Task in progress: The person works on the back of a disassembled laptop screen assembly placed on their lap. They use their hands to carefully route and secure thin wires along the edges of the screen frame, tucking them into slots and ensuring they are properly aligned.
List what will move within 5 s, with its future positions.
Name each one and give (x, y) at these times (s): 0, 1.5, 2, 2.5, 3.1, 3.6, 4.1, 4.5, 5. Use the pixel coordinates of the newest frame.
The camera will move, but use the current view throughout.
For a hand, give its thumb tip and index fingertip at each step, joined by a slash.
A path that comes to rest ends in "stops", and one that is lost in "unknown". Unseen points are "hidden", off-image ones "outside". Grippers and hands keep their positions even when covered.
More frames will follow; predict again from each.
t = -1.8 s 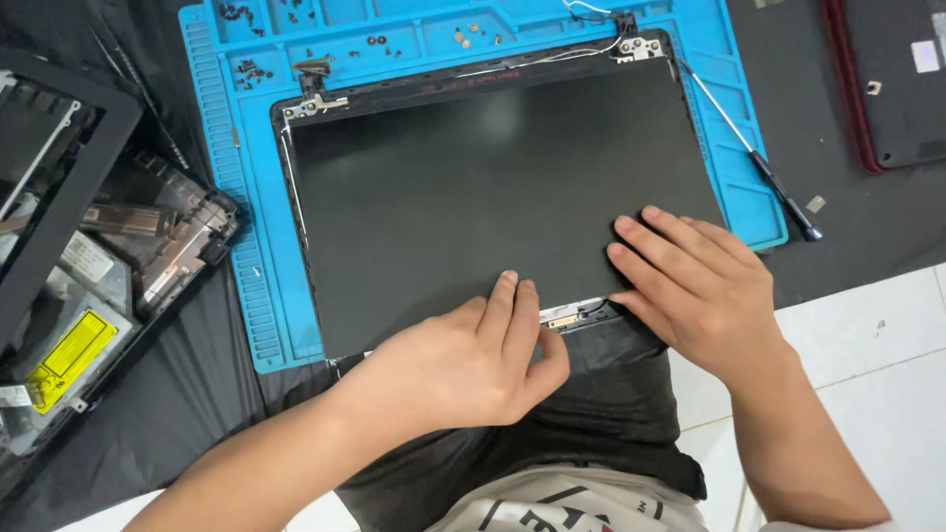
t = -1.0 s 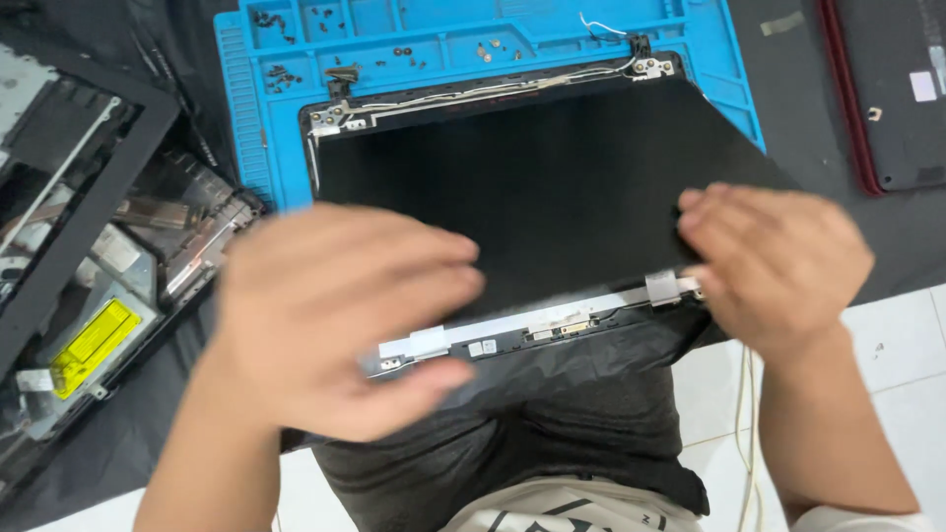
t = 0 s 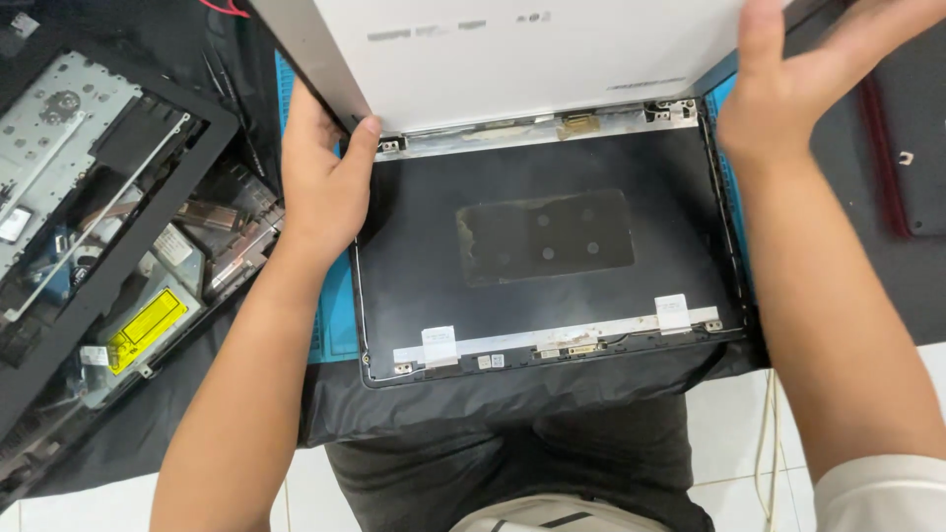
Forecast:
black LCD screen panel: (517, 52) (455, 247) (123, 215) (31, 249) (62, 225) stops
laptop lid back cover: (544, 239) (544, 239) (544, 239) (544, 239) (544, 239) (567, 234) stops
left hand: (374, 121)/(335, 50) outside outside outside (162, 493)/(106, 453) (447, 158)/(462, 116) (412, 121)/(420, 105) (453, 142)/(445, 107) (446, 146)/(487, 103)

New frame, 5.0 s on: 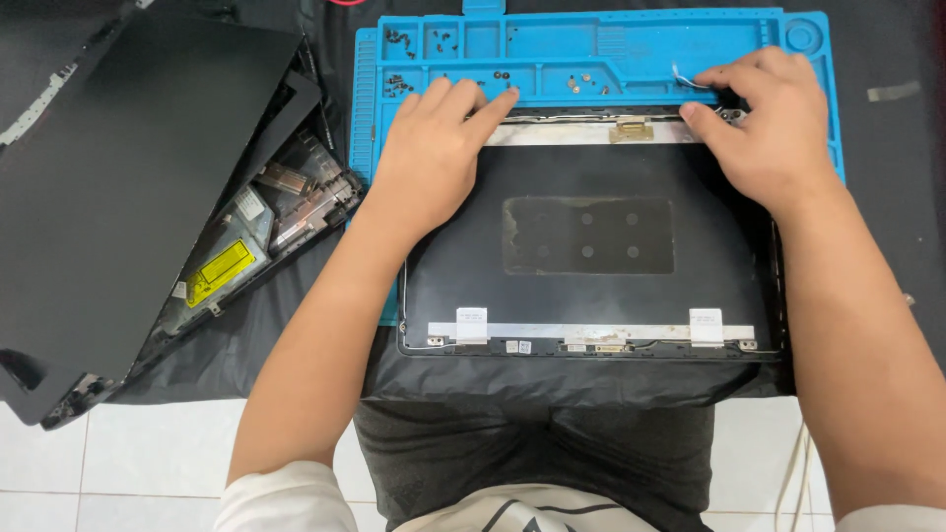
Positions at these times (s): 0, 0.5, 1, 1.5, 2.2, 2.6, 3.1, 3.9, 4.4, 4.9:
grey display cable with tape tab: (631, 132) (631, 130) (633, 128) (635, 128) (628, 136) (626, 137) (630, 142) (635, 137) (645, 122) (672, 104)
left hand: (469, 134)/(512, 94) (502, 142)/(511, 130) (504, 138)/(509, 121) (491, 130)/(509, 121) (546, 132)/(554, 126) (564, 117)/(567, 103) (573, 119)/(579, 100) (601, 130)/(600, 120) (600, 121)/(617, 101) (588, 124)/(609, 104)
right hand: (697, 117)/(708, 93) (697, 116)/(705, 90) (697, 120)/(711, 88) (677, 132)/(675, 113) (671, 130)/(672, 125) (679, 131)/(680, 130) (677, 133)/(679, 133) (745, 107)/(736, 95) (692, 120)/(693, 115) (721, 91)/(724, 93)

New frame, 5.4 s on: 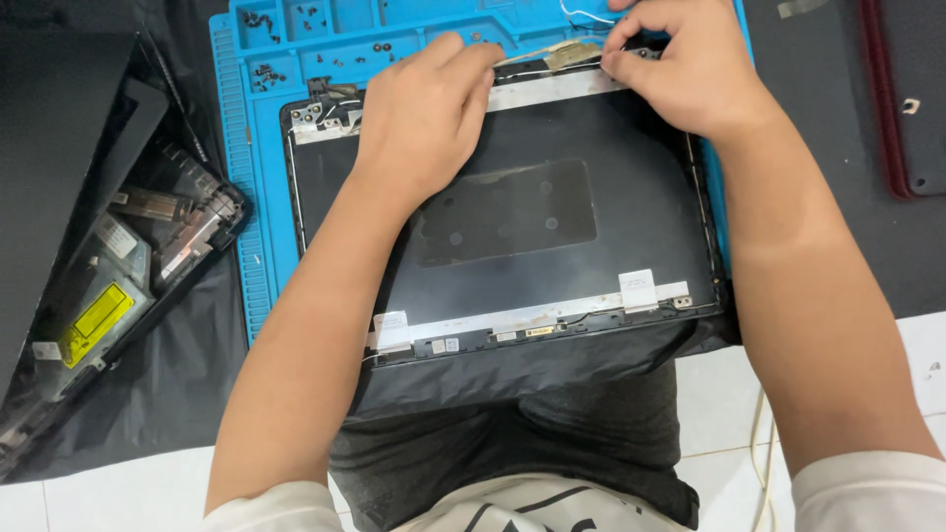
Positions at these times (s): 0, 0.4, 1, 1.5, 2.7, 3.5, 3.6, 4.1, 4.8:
grey display cable with tape tab: (572, 56) (584, 57) (566, 49) (557, 63) (541, 46) (585, 41) (584, 40) (573, 49) (579, 52)
left hand: (486, 78)/(497, 59) (486, 77)/(495, 63) (496, 87)/(467, 96) (456, 82)/(431, 104) (469, 78)/(438, 92) (493, 75)/(485, 75) (493, 83)/(487, 85) (496, 92)/(506, 59) (654, 198)/(659, 110)
right hand: (615, 60)/(614, 52) (643, 49)/(642, 47) (674, 38)/(656, 41) (641, 63)/(621, 45) (667, 44)/(651, 37) (657, 26)/(653, 34) (666, 12)/(665, 22) (664, 28)/(661, 10) (667, 21)/(668, 4)

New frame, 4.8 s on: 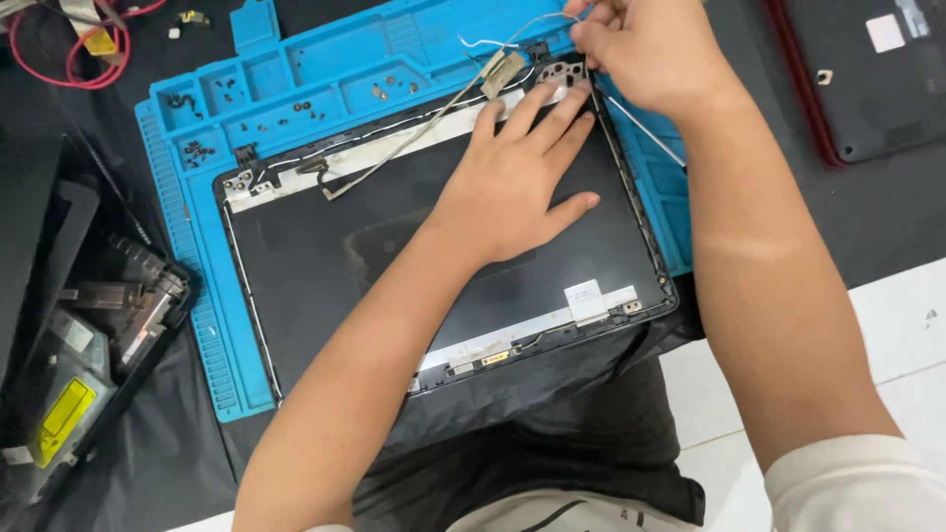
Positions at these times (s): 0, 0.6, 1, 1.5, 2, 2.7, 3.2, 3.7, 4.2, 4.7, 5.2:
grey display cable with tape tab: (501, 71) (493, 69) (492, 72) (489, 76) (482, 80) (485, 78) stops
left hand: (593, 202)/(581, 117) (598, 202)/(594, 121) (602, 201)/(585, 98) (598, 217)/(577, 94) (590, 217)/(577, 89) (586, 203)/(592, 134) (586, 204)/(592, 134) (595, 217)/(593, 139) (593, 218)/(591, 140) (587, 219)/(589, 154) (577, 207)/(592, 160)
right hand: (578, 28)/(575, 11) (569, 35)/(565, 14) (559, 64)/(550, 31) (581, 69)/(574, 47) (587, 111)/(582, 97) (579, 101)/(576, 97) (582, 98)/(584, 96) (571, 108)/(571, 106) (561, 115)/(563, 112) (584, 88)/(580, 99) (547, 117)/(546, 119)

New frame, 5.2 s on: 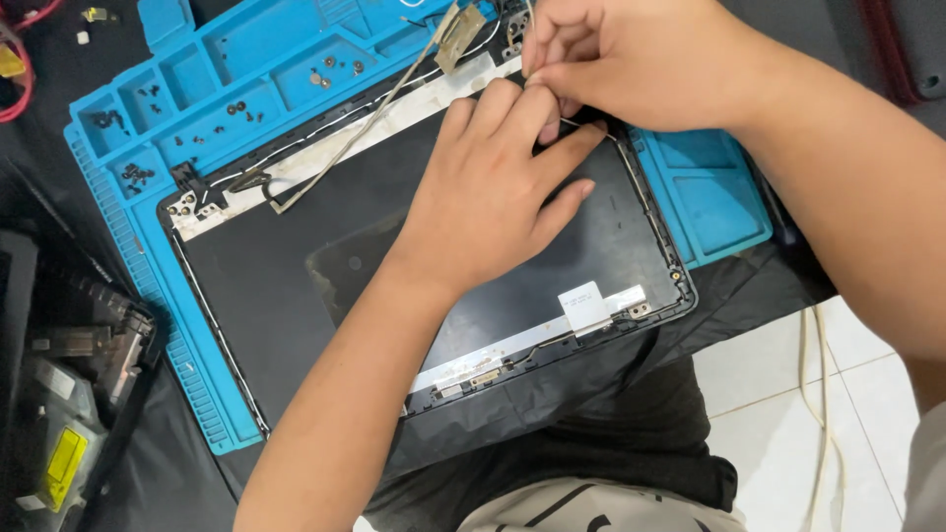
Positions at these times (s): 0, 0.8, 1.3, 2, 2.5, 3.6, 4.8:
grey display cable with tape tab: (460, 37) (461, 38) (464, 41) (474, 38) (480, 51) (467, 41) (466, 67)
left hand: (585, 193)/(599, 132) (564, 148)/(572, 136) (551, 152)/(561, 142) (607, 240)/(622, 199) (587, 200)/(601, 188) (600, 207)/(626, 183) (611, 227)/(565, 223)
right hand: (540, 75)/(538, 79) (536, 91)/(528, 82) (600, 176)/(607, 151) (590, 166)/(576, 145) (600, 169)/(582, 165) (676, 257)/(674, 249) (666, 252)/(675, 242)

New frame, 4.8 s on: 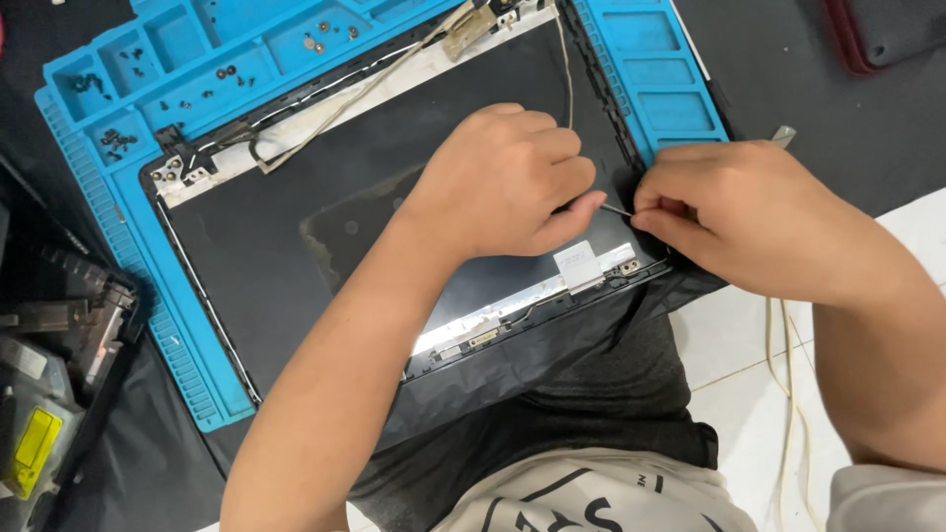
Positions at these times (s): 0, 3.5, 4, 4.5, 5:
grey display cable with tape tab: (467, 31) (374, 28) stops
thin black antenna wire: hidden hidden hidden (540, 38) (598, 126)
left hand: (596, 196)/(553, 193) (538, 101)/(531, 31) (560, 157)/(586, 42) (555, 152)/(554, 48) (552, 145)/(559, 23)

